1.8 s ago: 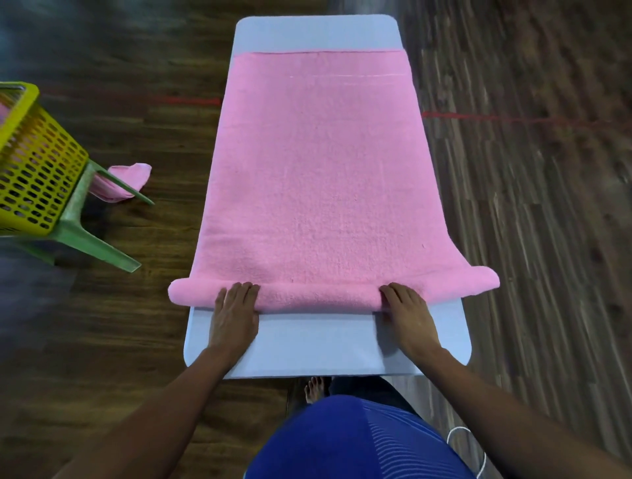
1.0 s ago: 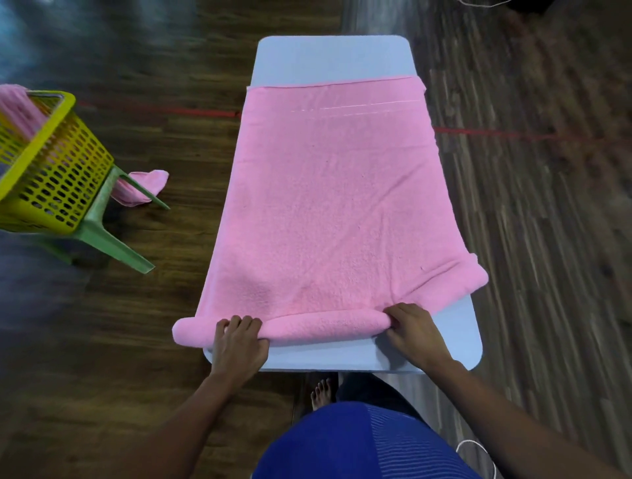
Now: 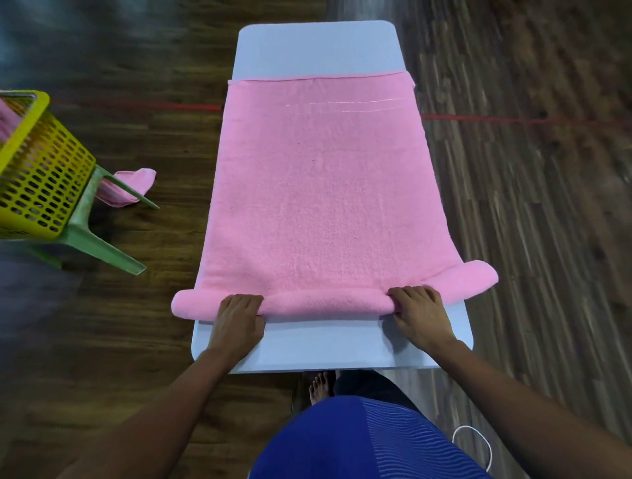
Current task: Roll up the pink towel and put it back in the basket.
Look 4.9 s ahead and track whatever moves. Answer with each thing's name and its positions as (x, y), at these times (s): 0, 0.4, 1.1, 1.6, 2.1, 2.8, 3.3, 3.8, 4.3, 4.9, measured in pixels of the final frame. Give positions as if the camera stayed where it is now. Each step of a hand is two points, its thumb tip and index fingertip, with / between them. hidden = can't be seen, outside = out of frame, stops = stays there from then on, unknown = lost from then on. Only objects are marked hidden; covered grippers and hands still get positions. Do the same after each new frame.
pink towel: (326, 205) (327, 206) (325, 211) (325, 218) (328, 212) (330, 229) (327, 238) (326, 231) (332, 245) (333, 258)
left hand: (260, 317)/(260, 304) (253, 303)/(254, 286) (254, 292)/(249, 282) (264, 296)/(259, 297) (263, 306)/(264, 279) (281, 290)/(275, 279) (279, 296)/(274, 287) (261, 299)/(266, 277) (275, 283)/(268, 273) (269, 279)/(265, 268)
right hand: (395, 316)/(394, 300) (390, 297)/(394, 286) (390, 280)/(395, 274) (383, 293)/(386, 291) (391, 305)/(383, 275) (370, 282)/(381, 272) (372, 291)/(377, 279) (378, 283)/(371, 265) (377, 279)/(381, 277) (378, 279)/(382, 263)

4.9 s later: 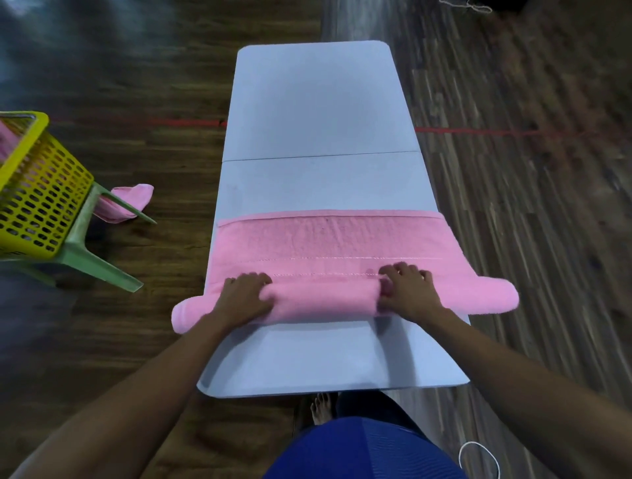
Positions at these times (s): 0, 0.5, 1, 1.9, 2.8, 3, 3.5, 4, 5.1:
pink towel: (336, 277) (335, 271) (334, 284) (335, 281) (339, 280) (339, 276) (332, 289) (250, 283) outside
left hand: (272, 300)/(267, 288) (268, 304)/(268, 286) (281, 313)/(274, 288) (255, 294)/(244, 275) (329, 291)/(306, 295) (326, 288)/(325, 302) (267, 340)/(248, 317) (186, 333)/(180, 320) outside
right hand: (382, 298)/(385, 281) (379, 297)/(379, 280) (372, 308)/(375, 280) (405, 284)/(415, 262) (354, 272)/(374, 281) (319, 280)/(376, 260) (327, 306)/(341, 254) (247, 292)/(249, 252) outside

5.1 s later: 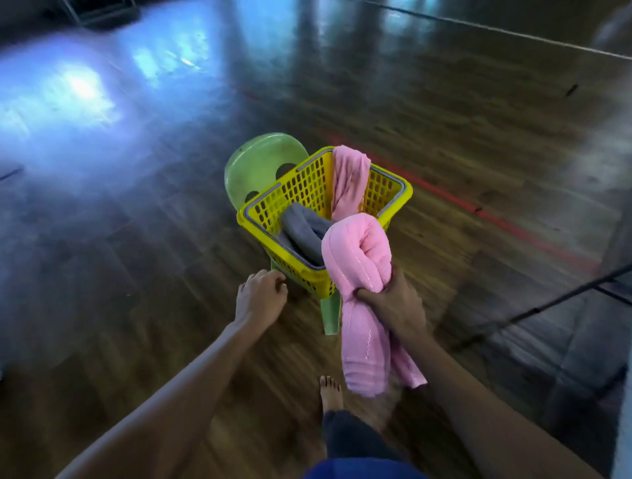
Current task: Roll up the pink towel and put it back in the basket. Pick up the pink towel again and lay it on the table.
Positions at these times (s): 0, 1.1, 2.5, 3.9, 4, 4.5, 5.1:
pink towel: (360, 284) (295, 215) (343, 162) stops
pink towel with white tag: (349, 180) (349, 180) (351, 166) (377, 158) (379, 156) (384, 147) (377, 140)
left hand: (281, 284)/(284, 277) (255, 222)/(256, 218) (362, 153)/(363, 159) (376, 116)/(378, 116) (378, 110)/(381, 112) (383, 94)/(386, 98) (372, 99)/(369, 106)
right hand: (356, 290)/(381, 265) (293, 253)/(317, 224) (384, 149)/(379, 152) (385, 114)/(387, 114) (385, 106)/(389, 104) (398, 96)/(394, 96) (399, 75)/(403, 81)

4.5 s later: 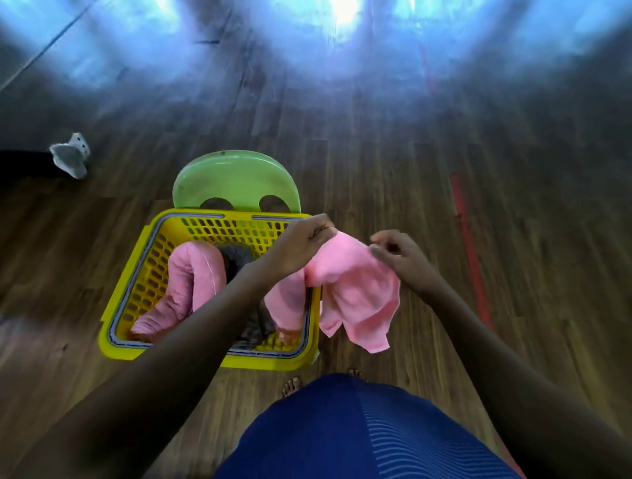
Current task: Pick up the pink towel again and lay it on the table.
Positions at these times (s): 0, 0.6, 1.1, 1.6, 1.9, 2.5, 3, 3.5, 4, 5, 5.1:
pink towel with white tag: (341, 281) (341, 267) (330, 257) (339, 262) (342, 251) (358, 238) (363, 254) (369, 250) (383, 237) (462, 249) (488, 265)
left hand: (332, 232)/(326, 242) (311, 227)/(294, 233) (350, 192)/(345, 193) (348, 173)/(345, 169) (358, 167)/(354, 169) (362, 172)/(347, 187) (370, 163)/(363, 177) (374, 163)/(365, 179) (354, 196)/(346, 211) (483, 159)/(471, 176) (546, 165)/(520, 183)
right hand: (372, 249)/(371, 244) (403, 222)/(403, 235) (350, 203)/(362, 214) (357, 196)/(356, 200) (382, 151)/(383, 169) (448, 89)/(444, 106) (382, 160)/(383, 169) (386, 164)/(381, 160) (460, 120)/(456, 121) outside/(618, 175) outside

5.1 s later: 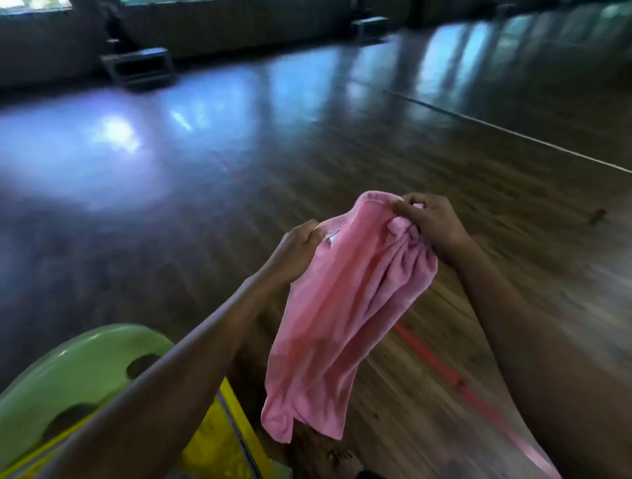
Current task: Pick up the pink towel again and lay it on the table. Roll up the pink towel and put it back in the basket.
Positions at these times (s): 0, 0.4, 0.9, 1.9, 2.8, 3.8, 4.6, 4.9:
pink towel with white tag: (341, 301) (512, 367) outside outside hidden hidden hidden hidden
left hand: (322, 227)/(316, 245) (548, 229)/(535, 247) outside outside unknown
right hand: (392, 201)/(393, 213) outside outside unknown

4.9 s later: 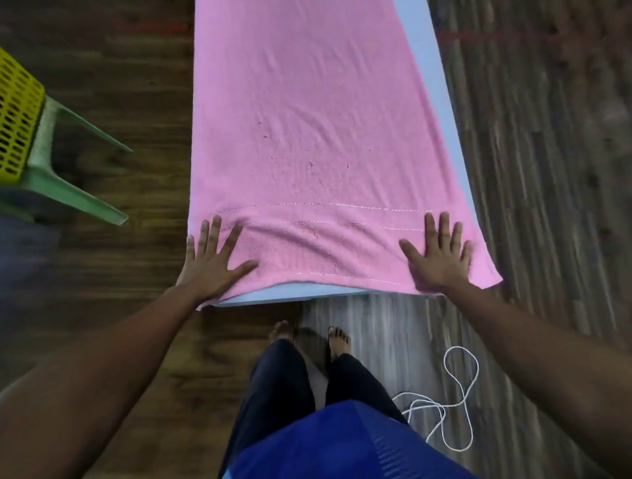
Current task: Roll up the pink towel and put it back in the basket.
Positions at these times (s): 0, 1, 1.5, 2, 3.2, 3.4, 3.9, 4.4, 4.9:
pink towel with white tag: (321, 148) (349, 120) (359, 123) (370, 105) (378, 53) (373, 46) (361, 26) (366, 28) (363, 4)
left hand: (253, 262)/(236, 223) (443, 249)/(439, 245) (490, 278)/(464, 263) (479, 277)/(461, 267) (496, 228)/(487, 219) (502, 148)/(477, 146) (492, 128)/(484, 119) (478, 63)/(457, 56) (473, 36)/(461, 44)
right hand: (403, 243)/(429, 216) (460, 238)/(445, 235) (485, 238)/(456, 237) (468, 214)/(457, 218) (472, 103)/(465, 112) (477, 106)/(468, 116) (448, 63)/(441, 72) (454, 34)/(449, 39) outside

